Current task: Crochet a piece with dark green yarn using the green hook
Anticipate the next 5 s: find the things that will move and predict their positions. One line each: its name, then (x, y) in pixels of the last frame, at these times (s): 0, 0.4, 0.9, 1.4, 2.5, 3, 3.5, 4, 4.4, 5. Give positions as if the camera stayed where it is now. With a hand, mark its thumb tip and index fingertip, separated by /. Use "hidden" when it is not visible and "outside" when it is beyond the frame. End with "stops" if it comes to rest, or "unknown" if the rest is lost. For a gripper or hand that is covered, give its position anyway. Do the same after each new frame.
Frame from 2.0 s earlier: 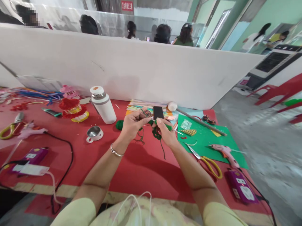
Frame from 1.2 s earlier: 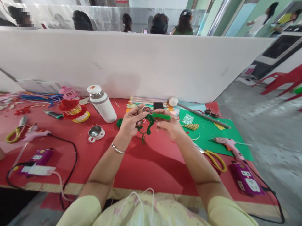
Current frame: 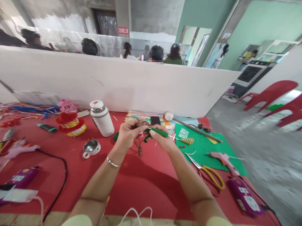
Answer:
green crochet hook: (160, 132) (135, 118) (137, 120) (145, 122) (153, 126) (151, 128) (153, 129) (156, 133) (154, 127) (162, 133)
dark green crochet piece: (147, 133) (126, 126) (127, 130) (134, 131) (142, 133) (140, 135) (142, 136) (150, 139) (144, 135) (150, 139)
left hand: (147, 127)/(145, 120) (117, 118)/(113, 111) (118, 120)/(113, 113) (126, 120)/(122, 111) (136, 122)/(134, 115) (134, 124)/(132, 118) (138, 125)/(135, 120) (141, 128)/(139, 124) (139, 125)/(137, 123) (148, 129)/(145, 128)
right hand: (150, 131)/(149, 131) (117, 208)/(111, 201) (107, 207)/(106, 201) (116, 194)/(110, 195) (108, 203)/(111, 194) (115, 205)/(113, 201) (147, 135)/(145, 126) (149, 135)/(146, 136) (152, 128)/(151, 134) (152, 131)/(150, 128)

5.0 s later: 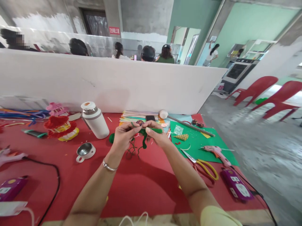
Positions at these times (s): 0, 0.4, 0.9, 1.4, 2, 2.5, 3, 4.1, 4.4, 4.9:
left hand: (141, 127)/(138, 126) (141, 128)/(138, 127) (140, 128)/(140, 121) (139, 127)/(139, 122) (141, 130)/(138, 120) (137, 127)/(137, 120) (138, 127)/(137, 119) (136, 128)/(136, 122) stops
right hand: (146, 129)/(144, 126) (148, 123)/(144, 130) (149, 125)/(145, 135) (147, 127)/(144, 136) (150, 125)/(144, 131) (150, 124)/(145, 129) (150, 124)/(145, 129) (141, 134)/(140, 129) (142, 131)/(141, 132) (144, 130)/(143, 131)

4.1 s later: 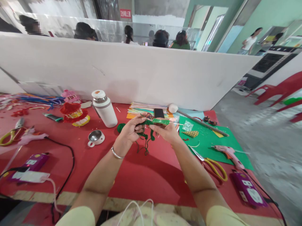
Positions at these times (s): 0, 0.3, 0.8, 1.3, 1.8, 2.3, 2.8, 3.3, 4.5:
green crochet hook: (161, 122) (164, 124) (164, 123) (163, 123) (168, 126) (163, 131) (160, 125) (170, 127) (165, 133)
left hand: (146, 120)/(145, 114) (147, 120)/(146, 114) (147, 120)/(147, 116) (147, 120)/(147, 116) (151, 121)/(149, 115) (152, 120)/(149, 116) (150, 125)/(151, 121) (150, 123)/(149, 118) (148, 128)/(149, 126)
right hand: (150, 127)/(149, 122) (152, 124)/(150, 124) (154, 123)/(152, 123) (153, 123)/(152, 125) (157, 120)/(156, 128) (154, 124)/(154, 125) (160, 117)/(158, 127) (159, 122)/(156, 129) (155, 135)/(154, 137)

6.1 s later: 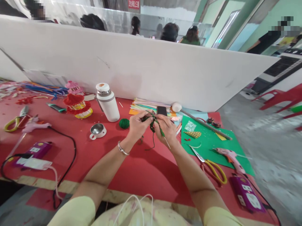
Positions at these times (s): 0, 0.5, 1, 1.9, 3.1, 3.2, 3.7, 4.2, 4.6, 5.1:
green crochet hook: (161, 130) (163, 129) (163, 127) (172, 130) (169, 129) (168, 130) (170, 128) (169, 126) (163, 133) (168, 127)
dark green crochet piece: (152, 125) (150, 128) (147, 131) (143, 133) (149, 130) (149, 130) (149, 128) (154, 127) stops
left hand: (155, 119)/(153, 115) (151, 119)/(152, 115) (150, 121)/(151, 116) (149, 124)/(152, 120) (152, 121)/(154, 115) (152, 121)/(154, 115) (151, 118)/(153, 114) (155, 122)/(154, 116) (157, 119)/(155, 118) (154, 121)/(155, 116)
right hand: (156, 124)/(154, 120) (156, 131)/(154, 122) (156, 130)/(154, 121) (163, 130)/(157, 127) (159, 125)/(156, 122) (158, 126)/(156, 123) (162, 125)/(159, 122) (158, 126)/(155, 123) (156, 125)/(153, 120) (159, 126)/(157, 121)

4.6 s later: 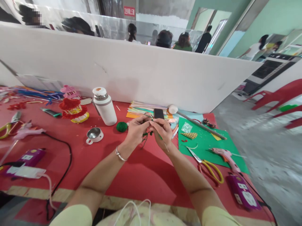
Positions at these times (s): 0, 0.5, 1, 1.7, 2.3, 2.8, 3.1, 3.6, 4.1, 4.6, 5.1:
green crochet hook: (159, 135) (164, 129) (169, 130) (170, 132) (167, 131) (162, 130) (161, 134) (167, 125) (169, 131) (163, 130) (166, 125)
left hand: (153, 122)/(151, 120) (150, 123)/(151, 118) (148, 124)/(152, 119) (147, 126)/(151, 120) (152, 126)/(153, 119) (150, 123)/(151, 120) (153, 123)/(152, 120) (151, 130)/(153, 124) (149, 126)/(151, 125) (147, 126)/(149, 122) (150, 125)/(150, 122)
right hand: (152, 127)/(150, 122) (155, 129)/(153, 123) (160, 130)/(154, 127) (160, 134)/(154, 131) (156, 131)/(151, 126) (154, 126)/(151, 122) (153, 129)/(152, 125) (162, 126)/(157, 126) (158, 130)/(153, 130) (153, 133)/(149, 129) (163, 124)/(155, 125)

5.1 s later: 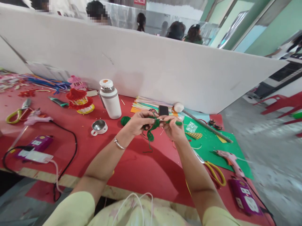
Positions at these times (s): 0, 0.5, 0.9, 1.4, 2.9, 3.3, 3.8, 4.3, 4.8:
green crochet hook: (174, 123) (172, 126) (167, 127) (173, 123) (172, 127) (175, 127) (179, 129) (181, 127) (174, 128)
left hand: (157, 122)/(157, 119) (158, 119)/(157, 114) (160, 119)/(158, 117) (157, 119)/(159, 114) (158, 116)/(156, 113) (158, 117)/(156, 113) (157, 119)/(157, 115) (157, 122)/(159, 117) (159, 120)/(159, 114)
right hand: (171, 122)/(162, 122) (162, 124)/(159, 120) (159, 125)/(159, 120) (166, 123)/(163, 118) (163, 124)/(161, 120) (166, 125)/(163, 120) (169, 128)/(164, 124) (174, 128)/(167, 126) (165, 126)/(162, 121)

